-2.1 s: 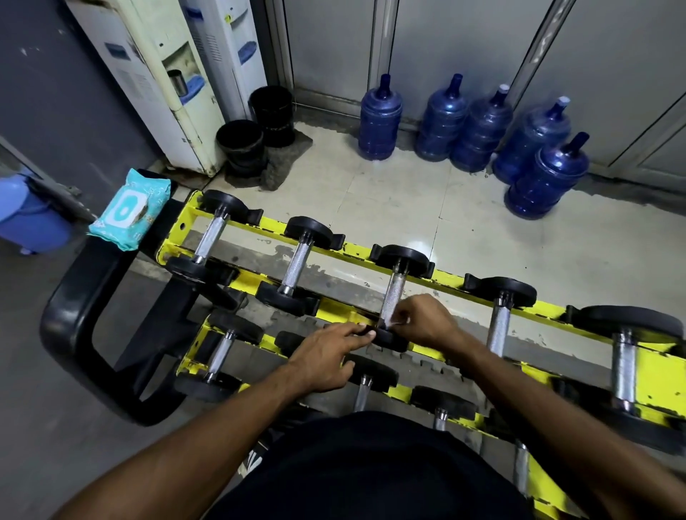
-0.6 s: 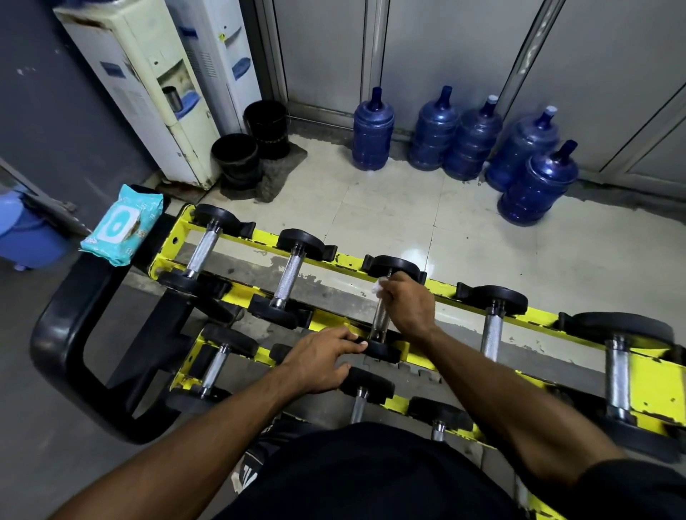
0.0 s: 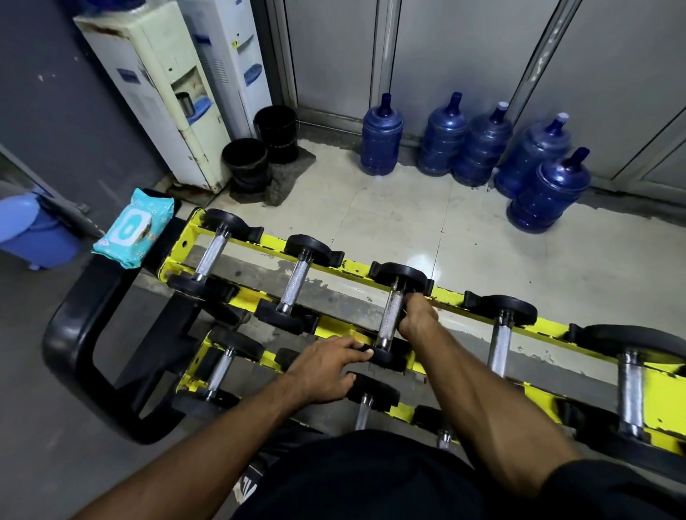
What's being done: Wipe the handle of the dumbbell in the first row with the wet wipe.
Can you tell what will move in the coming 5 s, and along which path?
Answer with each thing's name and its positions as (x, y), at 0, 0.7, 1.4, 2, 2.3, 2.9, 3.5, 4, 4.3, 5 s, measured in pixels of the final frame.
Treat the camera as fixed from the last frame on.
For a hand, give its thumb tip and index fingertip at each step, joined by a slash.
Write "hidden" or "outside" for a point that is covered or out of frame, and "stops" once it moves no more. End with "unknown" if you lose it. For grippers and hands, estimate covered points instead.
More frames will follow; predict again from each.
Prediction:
small white wet wipe: (389, 301) (389, 312) (432, 386) (514, 384) (530, 378) (517, 380) (505, 383) (514, 385) (509, 382) (512, 350)
left hand: (359, 372)/(373, 343) (361, 374)/(372, 345) (424, 393)/(426, 376) (499, 403)/(501, 383) (502, 426)/(494, 397) (486, 428)/(493, 394) (477, 418)/(500, 391) (476, 410)/(495, 389) stops
right hand: (398, 299)/(401, 299) (389, 310)/(392, 309) (435, 385)/(438, 383) (516, 391)/(525, 388) (523, 385)/(532, 377) (478, 374)/(475, 365) (515, 394)/(516, 392) (509, 379)/(513, 386) (513, 397)/(509, 388) (509, 355)/(503, 349)

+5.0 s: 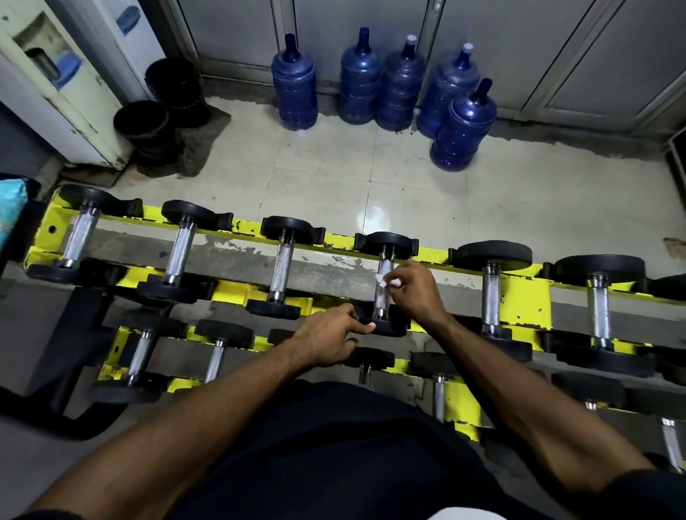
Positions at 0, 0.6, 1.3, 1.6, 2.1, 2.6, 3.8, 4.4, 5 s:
small white wet wipe: (390, 281) hidden hidden (390, 299) (391, 301) (378, 307) hidden (394, 291) (383, 283)
right hand: (388, 285)/(383, 282) (379, 308)/(377, 306) (373, 302)/(374, 299) (394, 308)/(397, 304) (401, 306)/(381, 295) (387, 314)/(382, 307) (367, 311)/(371, 307) (393, 300)/(401, 301) (385, 290)/(381, 282)

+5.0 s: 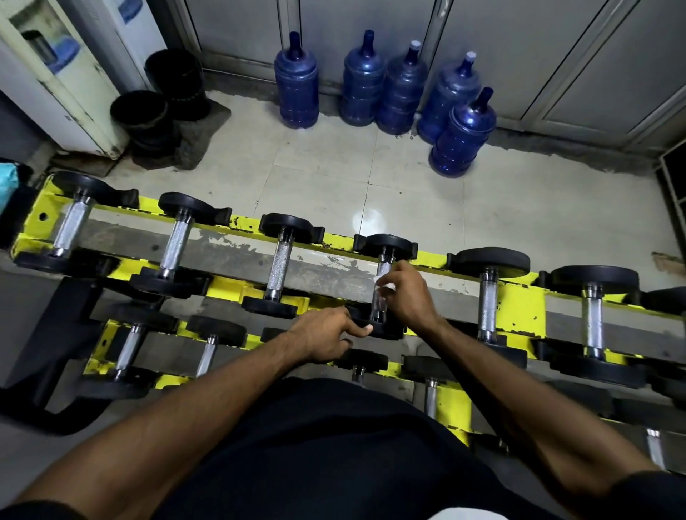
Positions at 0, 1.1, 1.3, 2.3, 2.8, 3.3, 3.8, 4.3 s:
small white wet wipe: (382, 285) (382, 268) (383, 295) (396, 277) (397, 270) (374, 255) (379, 258) hidden
right hand: (383, 292)/(380, 284) (387, 284)/(385, 284) (380, 297)/(381, 297) (394, 283)/(391, 272) (392, 282)/(394, 267) (382, 266)/(375, 253) (381, 285)/(381, 278) (384, 285)/(384, 271)

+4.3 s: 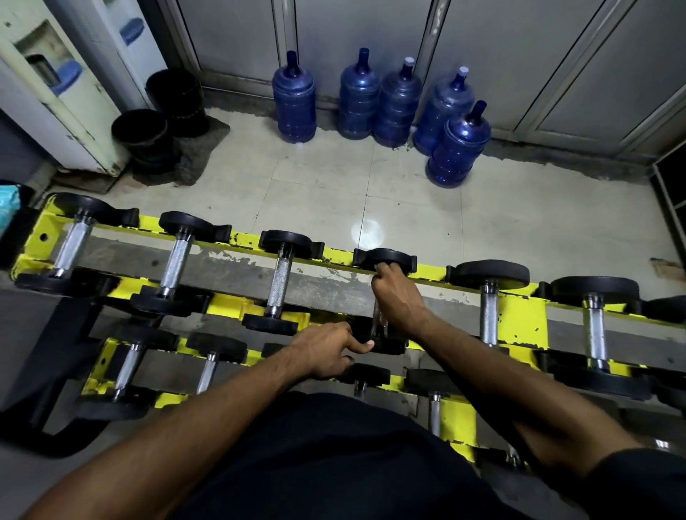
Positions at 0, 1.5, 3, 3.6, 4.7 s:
small white wet wipe: hidden (370, 299) (394, 301) (397, 289) hidden
left hand: (357, 358)/(372, 342) (366, 301)/(370, 294) (368, 346)/(373, 334) (371, 350)/(375, 332) (366, 368)/(376, 327)
right hand: (385, 300)/(384, 286) (374, 306)/(381, 291) (395, 300)/(394, 299) (396, 298)/(396, 290) (385, 287)/(380, 285)

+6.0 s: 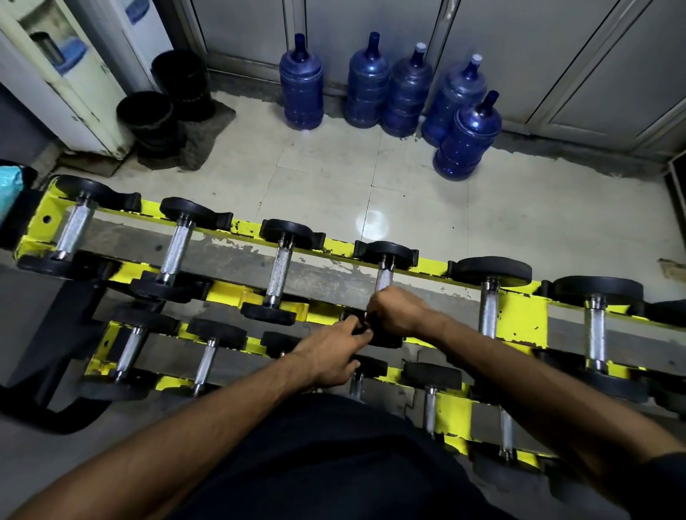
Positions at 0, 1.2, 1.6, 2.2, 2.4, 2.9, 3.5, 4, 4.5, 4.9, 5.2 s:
small white wet wipe: hidden (395, 281) (381, 266) (388, 273) (391, 275) (397, 281) (396, 280) (383, 314) (378, 315) (374, 316) (391, 312)
right hand: (376, 319)/(373, 320) (396, 280)/(393, 276) (382, 272)/(381, 266) (380, 272)/(375, 274) (371, 303)/(370, 301) (391, 286)/(395, 279) (394, 286)/(391, 276) (382, 319)/(386, 319) (371, 284)/(366, 283) (380, 323)/(375, 318) (395, 318)/(393, 318)

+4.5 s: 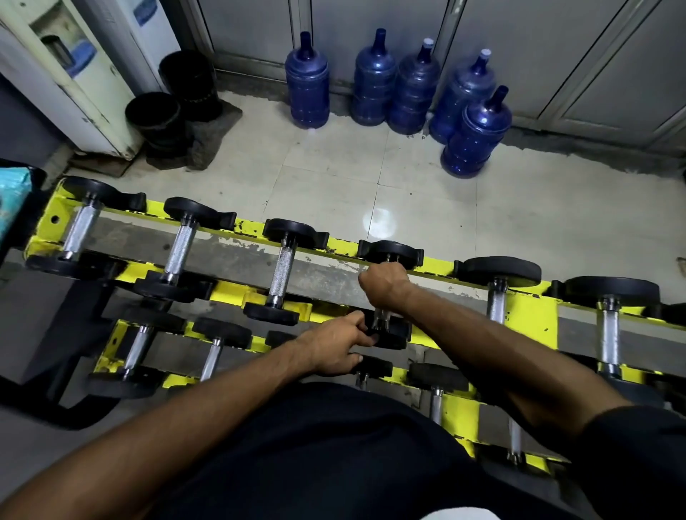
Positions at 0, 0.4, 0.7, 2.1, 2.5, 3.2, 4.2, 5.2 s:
small white wet wipe: (381, 315) (377, 316) (395, 313) (390, 301) (404, 316) (479, 331) hidden (504, 337)
left hand: (367, 353)/(378, 331) (366, 352)/(381, 329) (366, 352)/(381, 329) (362, 361)/(380, 329) (377, 334)/(382, 317) (477, 341)/(470, 328) (496, 370)/(494, 354) (497, 383)/(495, 355)
right hand: (375, 284)/(370, 283) (384, 323)/(378, 318) (399, 318)/(397, 318) (393, 303)/(395, 303) (403, 325)/(402, 315) (486, 331)/(478, 323) (505, 346)/(495, 343) (505, 344)/(509, 351)

